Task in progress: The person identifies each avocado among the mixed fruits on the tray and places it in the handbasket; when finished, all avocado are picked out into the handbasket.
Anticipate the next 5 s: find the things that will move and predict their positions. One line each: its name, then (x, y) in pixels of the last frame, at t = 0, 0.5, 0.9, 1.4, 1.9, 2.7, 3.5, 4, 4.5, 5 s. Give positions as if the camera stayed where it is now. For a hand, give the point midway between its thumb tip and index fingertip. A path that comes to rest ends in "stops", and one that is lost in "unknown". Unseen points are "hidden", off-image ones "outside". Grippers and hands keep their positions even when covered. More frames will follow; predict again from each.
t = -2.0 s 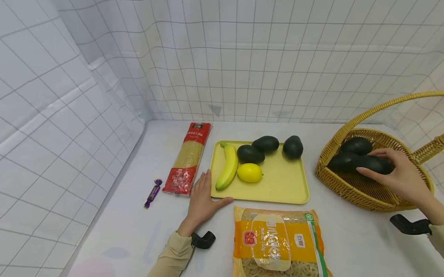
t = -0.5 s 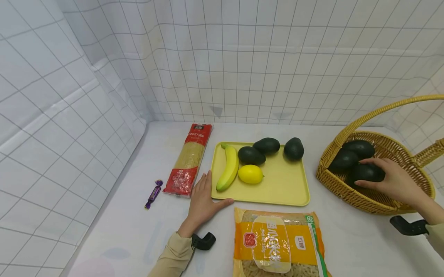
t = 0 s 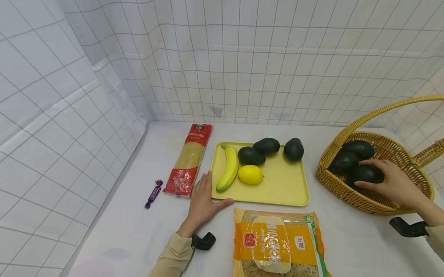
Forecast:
dark green avocado: (364, 177) (362, 180) (362, 181) (366, 186) stops
dark green avocado: (293, 149) (293, 149) (293, 149) (293, 149) (293, 149) (292, 149) (290, 157) (285, 167) (285, 170) (293, 171)
right hand: (350, 174) (349, 175) (353, 173) (360, 163) (303, 165) (281, 144) (277, 156) (273, 167) (268, 169) (282, 165)

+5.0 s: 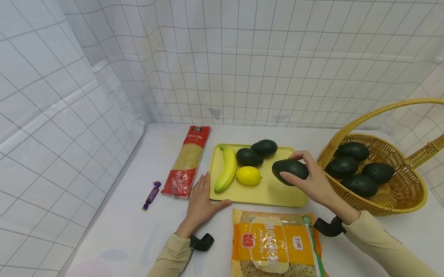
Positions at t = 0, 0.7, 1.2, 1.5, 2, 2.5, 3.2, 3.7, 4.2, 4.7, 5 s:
dark green avocado: (290, 172) (343, 170) (377, 165) (384, 161) (381, 158) (369, 159) (364, 164) (361, 168) (359, 170) stops
right hand: (279, 166) (335, 159) (376, 153) (382, 150) (372, 152) (361, 153) (354, 159) (352, 162) (350, 162) (354, 164) (357, 166)

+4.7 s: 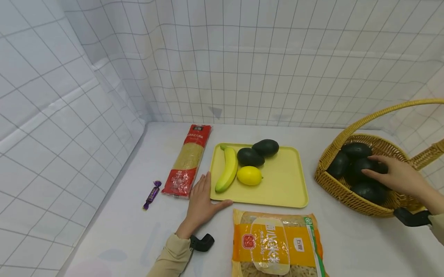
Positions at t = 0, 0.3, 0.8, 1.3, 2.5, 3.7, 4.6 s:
dark green avocado: (266, 148) (266, 148) (266, 148) (266, 148) (265, 147) (274, 157) (281, 169)
right hand: (357, 165) (359, 167) (361, 165) (306, 174) (258, 145) (265, 158) (271, 168)

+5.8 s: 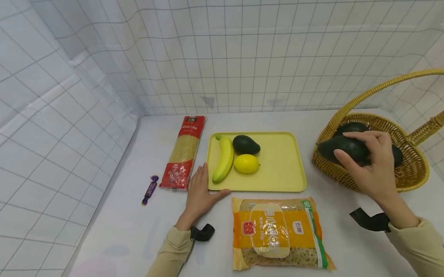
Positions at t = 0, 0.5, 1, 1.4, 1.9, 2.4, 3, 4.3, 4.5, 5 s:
dark green avocado: (344, 151) (376, 151) (402, 158) (412, 162) (394, 165) (384, 166) (379, 168) (378, 172) stops
right hand: (332, 144) (372, 144) (391, 149) (394, 152) (385, 156) (378, 159) (375, 159) (375, 165) (369, 164) (330, 165)

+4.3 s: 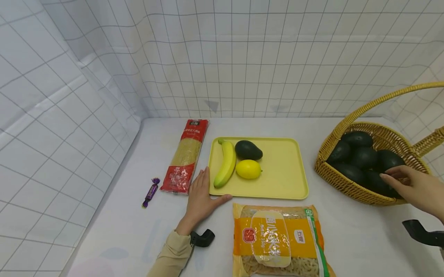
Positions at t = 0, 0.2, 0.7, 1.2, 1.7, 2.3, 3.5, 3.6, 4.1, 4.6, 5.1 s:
dark green avocado: (248, 150) (248, 150) (248, 150) (248, 150) (248, 150) (248, 150) (248, 150) (248, 150) (248, 150) (248, 150) (259, 145)
right hand: (379, 176) (372, 174) (333, 173) (300, 181) (282, 184) (276, 187) (272, 190) (270, 185) (251, 150) (234, 146) (243, 140)

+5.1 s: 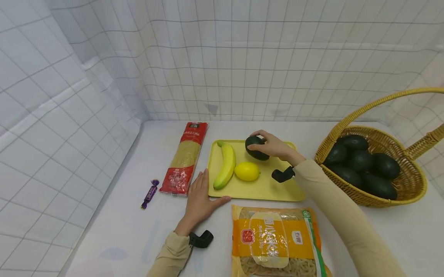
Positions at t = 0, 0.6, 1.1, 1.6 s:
dark green avocado: (257, 148) (279, 152) (336, 156) hidden
right hand: (242, 142) (271, 142) (330, 145) unknown

